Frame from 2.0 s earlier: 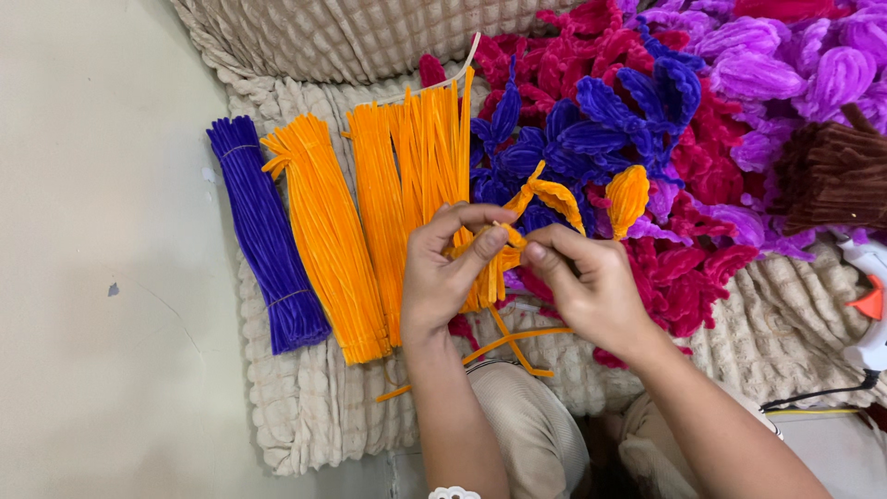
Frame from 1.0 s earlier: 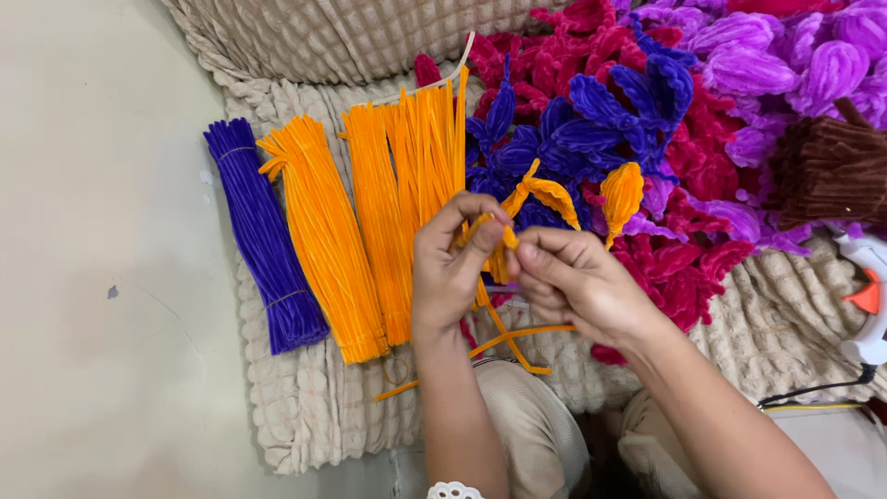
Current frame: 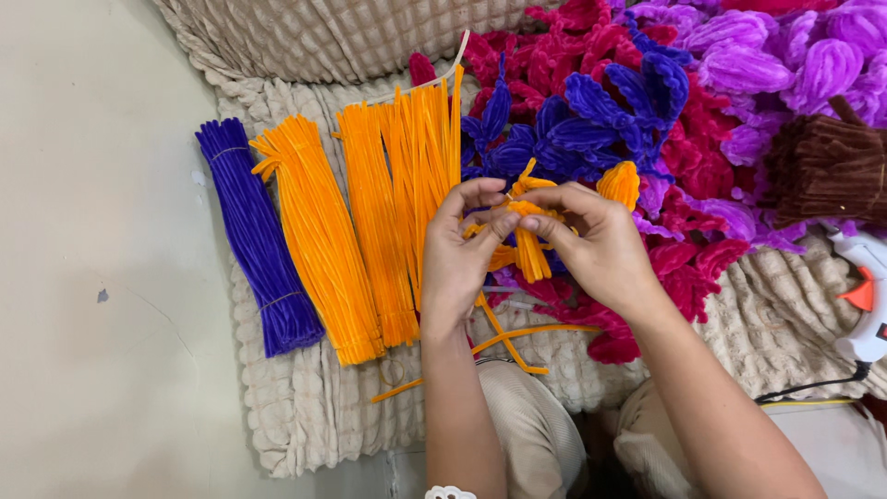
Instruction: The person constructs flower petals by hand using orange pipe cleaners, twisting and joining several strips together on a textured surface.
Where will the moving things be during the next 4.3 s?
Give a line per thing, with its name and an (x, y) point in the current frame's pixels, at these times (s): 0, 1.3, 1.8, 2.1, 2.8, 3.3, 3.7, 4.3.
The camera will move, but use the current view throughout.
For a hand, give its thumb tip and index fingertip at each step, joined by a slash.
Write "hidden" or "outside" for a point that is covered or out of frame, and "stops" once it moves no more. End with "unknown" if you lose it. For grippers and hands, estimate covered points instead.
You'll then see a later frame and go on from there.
orange pipe cleaner petal: (527, 230) (593, 194) (513, 218) (507, 221) (446, 220) (488, 239) (516, 192) (520, 190)
left hand: (512, 213)/(499, 181) (500, 226)/(508, 242) (525, 217)/(515, 189) (511, 197)/(512, 184) (424, 190)/(427, 182) (457, 198)/(473, 190) (495, 197)/(501, 171) (523, 197)/(516, 175)
right hand: (524, 219)/(521, 195) (624, 153)/(625, 147) (536, 214)/(517, 192) (534, 210)/(530, 215) (538, 228)/(536, 259) (540, 218)/(501, 232) (531, 217)/(533, 204) (516, 232)/(525, 206)

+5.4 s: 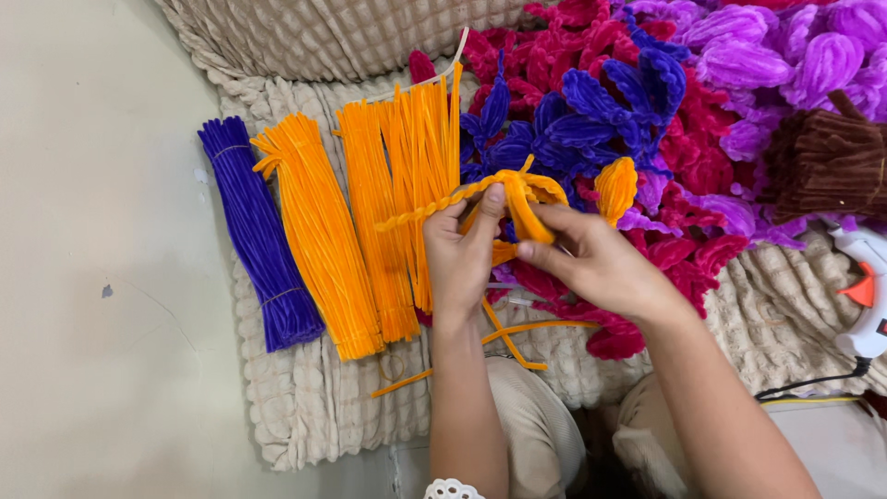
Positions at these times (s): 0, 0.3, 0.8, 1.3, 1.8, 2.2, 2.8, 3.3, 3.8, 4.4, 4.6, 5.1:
orange pipe cleaner petal: (516, 202) (542, 211) (555, 214) (558, 216) (560, 216) (564, 223) (565, 231) (564, 228) (562, 227) (557, 227) (558, 232) (558, 211)
left hand: (506, 183)/(510, 203) (534, 196)/(537, 209) (545, 207)/(548, 202) (505, 214)/(514, 215) (516, 220)/(527, 211) (559, 236)/(554, 232) (541, 226)/(545, 233) (545, 236)/(549, 244) (548, 244)/(541, 245) (556, 235)/(551, 251) (550, 228)/(549, 221) (561, 213)/(557, 214)
right hand: (519, 251)/(503, 213) (536, 200)/(521, 177) (565, 180)/(565, 191) (569, 190)/(579, 199) (575, 191)/(584, 202) (563, 202)/(575, 212) (569, 206)/(574, 216) (566, 207)/(572, 215) (567, 207)/(574, 212) (560, 209)/(567, 220) (556, 218)/(563, 227) (561, 186)/(567, 195)

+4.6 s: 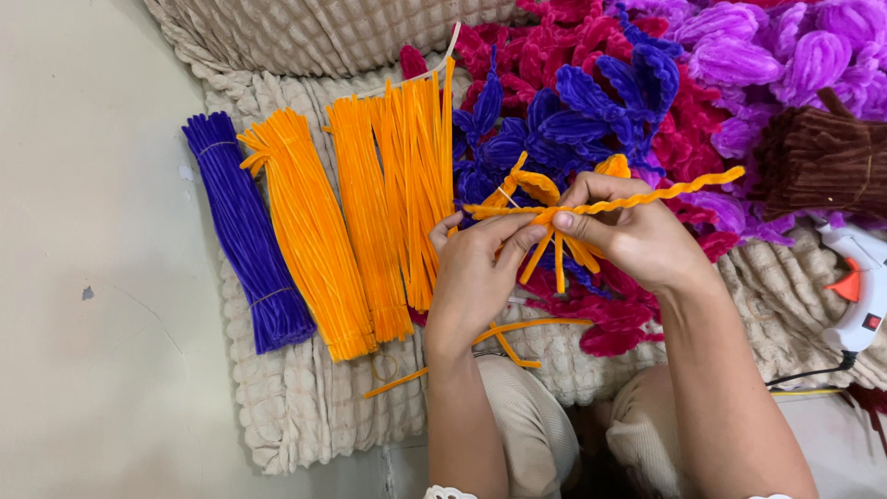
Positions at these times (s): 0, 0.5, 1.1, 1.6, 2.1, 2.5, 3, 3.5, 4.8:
orange pipe cleaner petal: (554, 230) (555, 208) (557, 225) (531, 196) (535, 203) (524, 203) (534, 203) (535, 199) (567, 202)
left hand: (547, 226)/(545, 219) (557, 210)/(553, 212) (555, 212)/(563, 234) (531, 193)/(538, 207) (534, 202)/(544, 228) (515, 187)/(525, 209) (532, 195)/(538, 230) (521, 190)/(529, 221) (551, 200)/(551, 228)
right hand: (553, 216)/(560, 224) (557, 184)/(564, 193) (556, 208)/(565, 215) (553, 221)/(547, 191) (591, 179)/(590, 190) (556, 219)/(539, 217) (574, 202)/(568, 194) (546, 238)/(539, 238) (562, 177)/(559, 176)

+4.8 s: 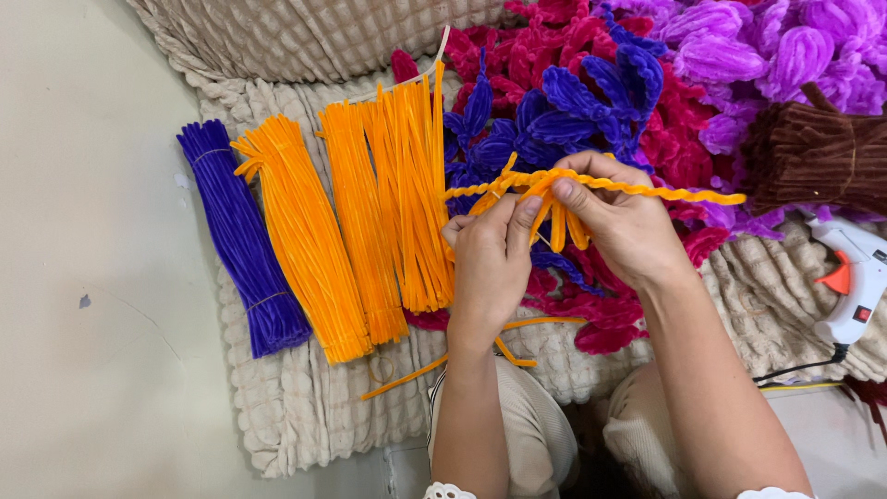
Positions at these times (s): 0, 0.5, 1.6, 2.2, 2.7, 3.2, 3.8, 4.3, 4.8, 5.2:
orange pipe cleaner petal: (554, 201) (563, 197) (556, 219) (557, 206) (521, 203) (513, 198) (522, 180) (521, 192) stops
left hand: (538, 200)/(540, 227) (553, 193)/(562, 242) (552, 220)/(550, 215) (566, 211)/(562, 202) (532, 201)/(529, 200) (521, 196)/(515, 186) (523, 199)/(521, 192) (542, 213)/(534, 215) (545, 209)/(532, 226) (553, 207)/(546, 222)
right hand: (549, 176)/(547, 176) (572, 168)/(572, 184) (556, 199)/(562, 206) (553, 180)/(548, 185) (548, 211)/(530, 198) (532, 216)/(509, 215) (534, 204)/(521, 224) (530, 223)/(533, 252) (541, 195)/(535, 175) (541, 186)/(533, 174)

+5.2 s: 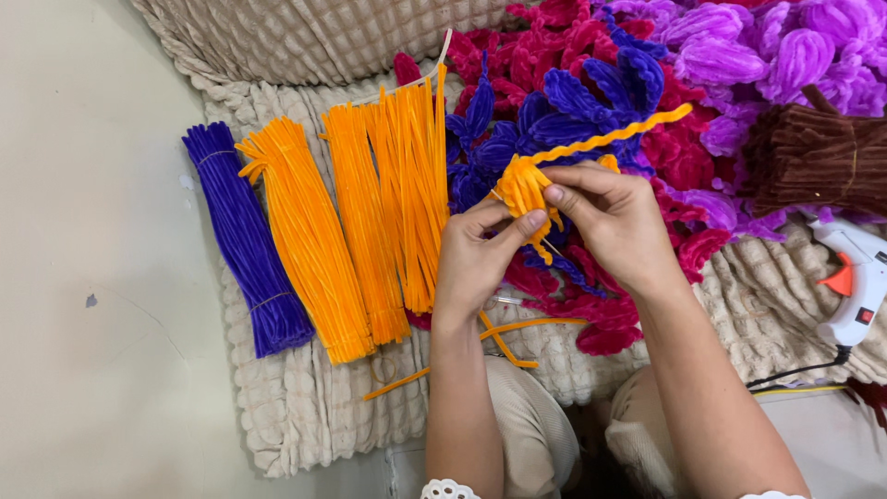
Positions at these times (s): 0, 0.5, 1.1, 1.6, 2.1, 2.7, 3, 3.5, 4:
orange pipe cleaner petal: (524, 191) (505, 184) (486, 179) (497, 183) (483, 179) (484, 174) (470, 191) (478, 191) (500, 195)
left hand: (556, 207)/(548, 222) (531, 193)/(527, 211) (514, 192)/(511, 212) (527, 193)/(529, 199) (514, 187)/(515, 201) (518, 183)/(514, 176) (513, 186)/(499, 176) (516, 186)/(504, 179) (510, 210)/(511, 174)
right hand: (544, 187)/(536, 175) (535, 203)/(529, 186) (537, 194)/(523, 172) (536, 182)/(529, 174) (527, 204)/(517, 191) (520, 192)/(521, 193) (509, 199)/(509, 198) (518, 197)/(522, 195) (515, 208)/(529, 212)

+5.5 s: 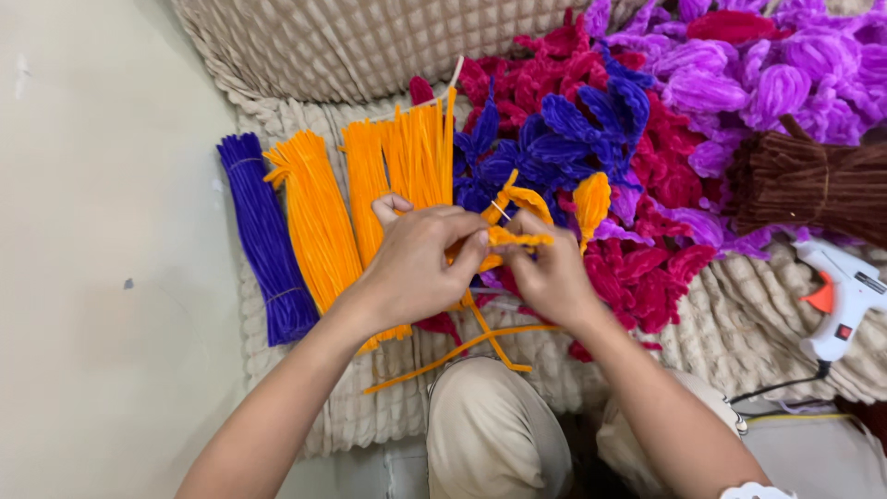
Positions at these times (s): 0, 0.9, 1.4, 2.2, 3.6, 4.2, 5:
orange pipe cleaner petal: (499, 238) (484, 224) (500, 244) (515, 233) (504, 180) (496, 187) (492, 188)
left hand: (481, 238)/(483, 257) (467, 236)/(472, 228) (496, 251)/(508, 272) (505, 228)/(515, 262) (488, 145)/(507, 184) (474, 154)/(484, 206) (473, 158)/(501, 183)
right hand: (496, 240)/(504, 248) (483, 227)/(481, 244) (514, 236)/(514, 207) (537, 209)/(520, 211) (520, 189)/(516, 204) (519, 190)/(513, 203) (507, 196)/(507, 208)

